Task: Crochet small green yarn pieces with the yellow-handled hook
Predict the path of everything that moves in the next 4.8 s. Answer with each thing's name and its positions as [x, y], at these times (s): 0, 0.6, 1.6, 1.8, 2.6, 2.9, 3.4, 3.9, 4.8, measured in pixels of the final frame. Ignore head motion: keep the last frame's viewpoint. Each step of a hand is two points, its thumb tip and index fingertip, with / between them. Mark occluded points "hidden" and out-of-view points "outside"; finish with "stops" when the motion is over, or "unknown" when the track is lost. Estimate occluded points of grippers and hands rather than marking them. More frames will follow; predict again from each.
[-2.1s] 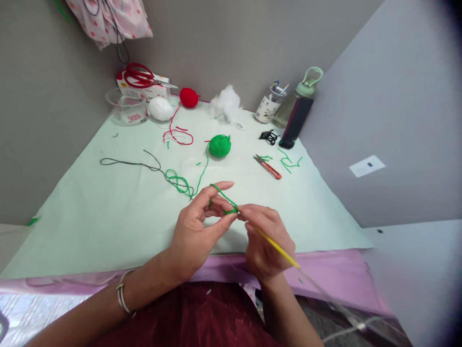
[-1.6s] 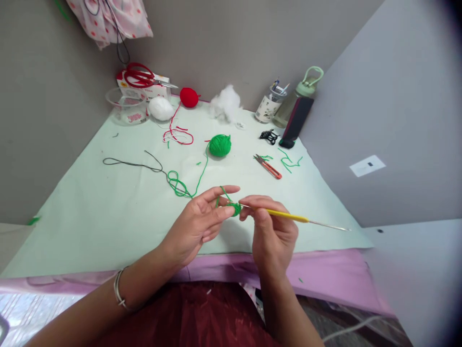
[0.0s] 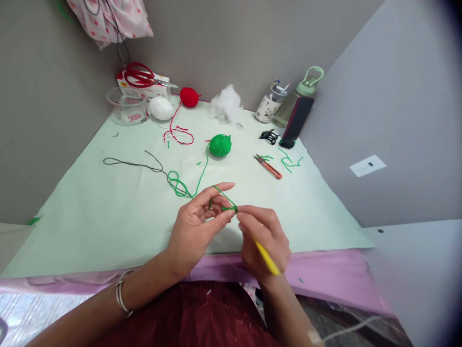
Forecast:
yellow-handled crochet hook: [267, 257] [279, 230] [298, 221] [258, 253] [294, 217] [284, 212] [294, 225] [293, 214] [284, 213]
right hand: [242, 222]/[232, 215] [246, 212]/[238, 205] [265, 212]/[252, 205] [240, 221]/[233, 212] [263, 209]/[255, 204] [257, 204]/[250, 202] [262, 213]/[252, 207] [268, 208]/[258, 205] [257, 206]/[248, 204]

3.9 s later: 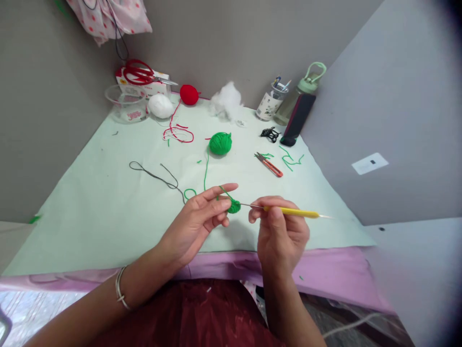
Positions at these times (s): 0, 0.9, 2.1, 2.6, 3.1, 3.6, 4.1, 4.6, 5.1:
yellow-handled crochet hook: [295, 212] [285, 211] [291, 205] [255, 254] [268, 240] [287, 211] [286, 208] [292, 218] [282, 218]
small green crochet piece: [234, 206] [240, 208] [237, 212] [237, 208] [234, 205] [237, 207] [238, 212] [240, 216] [241, 215]
left hand: [235, 201]/[238, 187] [241, 205]/[241, 190] [238, 205]/[240, 191] [241, 207]/[240, 187] [243, 206]/[241, 186] [241, 206]/[242, 191] [242, 209]/[243, 198] [243, 212]/[242, 206] [246, 214]/[242, 190]
right hand: [269, 206]/[259, 204] [258, 204]/[249, 203] [271, 202]/[259, 204] [243, 220]/[235, 214] [244, 215]/[235, 206] [261, 204]/[251, 202] [265, 204]/[255, 205] [263, 206]/[255, 205] [252, 209]/[243, 207]

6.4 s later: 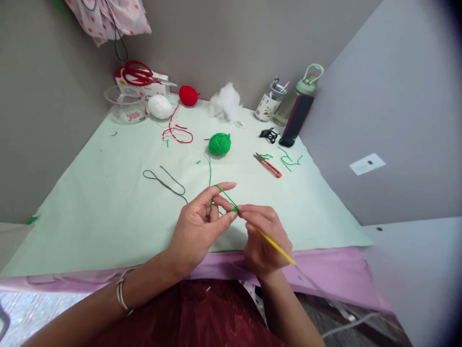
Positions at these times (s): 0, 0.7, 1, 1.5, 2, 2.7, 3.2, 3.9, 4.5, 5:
yellow-handled crochet hook: [278, 248] [262, 246] [284, 215] [284, 205] [294, 214] [294, 214] [297, 231] [298, 216] [290, 206] [281, 215]
left hand: [241, 210]/[234, 184] [242, 206]/[240, 188] [238, 205]/[239, 189] [239, 206]/[238, 191] [236, 204]/[237, 200] [236, 204]/[236, 203] [240, 207]/[236, 206] [240, 209]/[239, 204] [241, 210]/[241, 205] [244, 218]/[227, 175]
right hand: [244, 223]/[238, 214] [244, 217]/[238, 208] [258, 206]/[251, 205] [267, 201]/[256, 202] [270, 205]/[259, 202] [267, 207]/[255, 206] [263, 214]/[254, 210] [270, 208]/[260, 207] [268, 204]/[259, 207] [255, 210]/[247, 210]

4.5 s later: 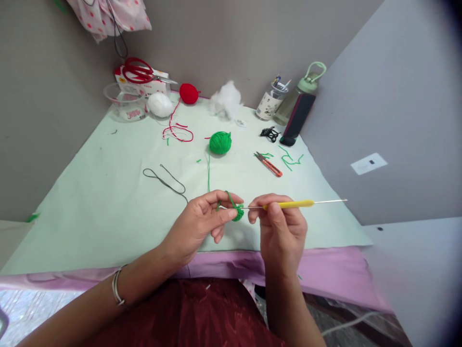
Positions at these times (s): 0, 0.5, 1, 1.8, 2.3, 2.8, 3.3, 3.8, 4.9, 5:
yellow-handled crochet hook: [292, 204] [284, 213] [288, 205] [286, 212] [294, 217] [286, 206] [286, 210] [292, 209] [287, 214] [284, 215]
small green crochet piece: [238, 213] [240, 216] [238, 212] [235, 208] [232, 205] [232, 211] [238, 208] stops
left hand: [243, 208]/[243, 203] [245, 216]/[229, 173] [240, 214]/[224, 173] [238, 205]/[228, 178] [238, 203]/[236, 185] [236, 207]/[239, 190] [240, 204]/[240, 188] [238, 206]/[236, 186] [241, 209]/[242, 190] [242, 208]/[241, 189]
right hand: [270, 202]/[261, 205] [257, 209]/[249, 209] [271, 202]/[258, 205] [262, 205]/[251, 203] [264, 207]/[255, 204] [269, 202]/[259, 203] [260, 203]/[252, 202] [270, 204]/[258, 203] [260, 206]/[251, 206] [254, 206]/[245, 204]

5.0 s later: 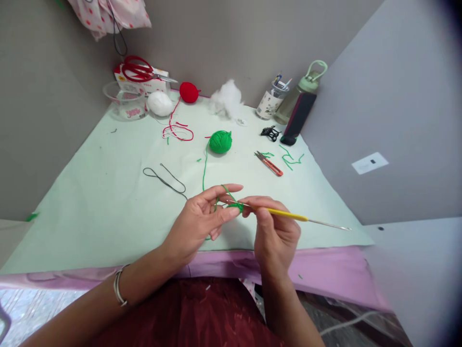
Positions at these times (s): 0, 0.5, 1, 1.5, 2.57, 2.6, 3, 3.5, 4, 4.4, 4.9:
yellow-handled crochet hook: [287, 215] [279, 204] [291, 211] [298, 210] [297, 210] [297, 210] [298, 210] [297, 209] [287, 213] [290, 206] [285, 246]
left hand: [244, 208]/[242, 188] [245, 211]/[245, 189] [243, 204]/[242, 191] [242, 205]/[241, 194] [243, 207]/[241, 189] [243, 208]/[241, 189] [242, 205]/[241, 187] [242, 205]/[242, 187] [246, 211]/[234, 176] [241, 207]/[233, 178] [241, 206]/[229, 173]
right hand: [256, 206]/[247, 203] [263, 203]/[254, 203] [267, 203]/[255, 200] [277, 204]/[262, 204] [276, 205]/[262, 207] [276, 206]/[263, 206] [278, 204]/[264, 206] [276, 204]/[263, 206] [257, 208]/[250, 208] [272, 202]/[260, 204] [250, 222]/[244, 211]

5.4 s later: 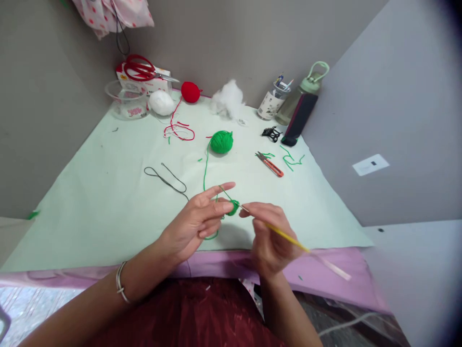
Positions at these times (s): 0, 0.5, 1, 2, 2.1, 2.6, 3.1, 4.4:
yellow-handled crochet hook: [288, 238] [287, 218] [284, 204] [298, 212] [286, 210] [286, 202] [301, 236] [283, 209]
small green crochet piece: [233, 207] [238, 209] [237, 215] [228, 199] [232, 203] [234, 207] [232, 205] [236, 206]
left hand: [237, 203]/[237, 186] [243, 209]/[237, 180] [244, 215]/[248, 191] [235, 198]/[237, 186] [237, 201]/[236, 180] [240, 206]/[239, 187] stops
right hand: [253, 217]/[246, 211] [253, 208]/[246, 205] [271, 202]/[262, 206] [264, 203]/[257, 200] [261, 200]/[253, 201] [268, 199]/[256, 202] [262, 217]/[249, 214] [254, 201]/[246, 200]

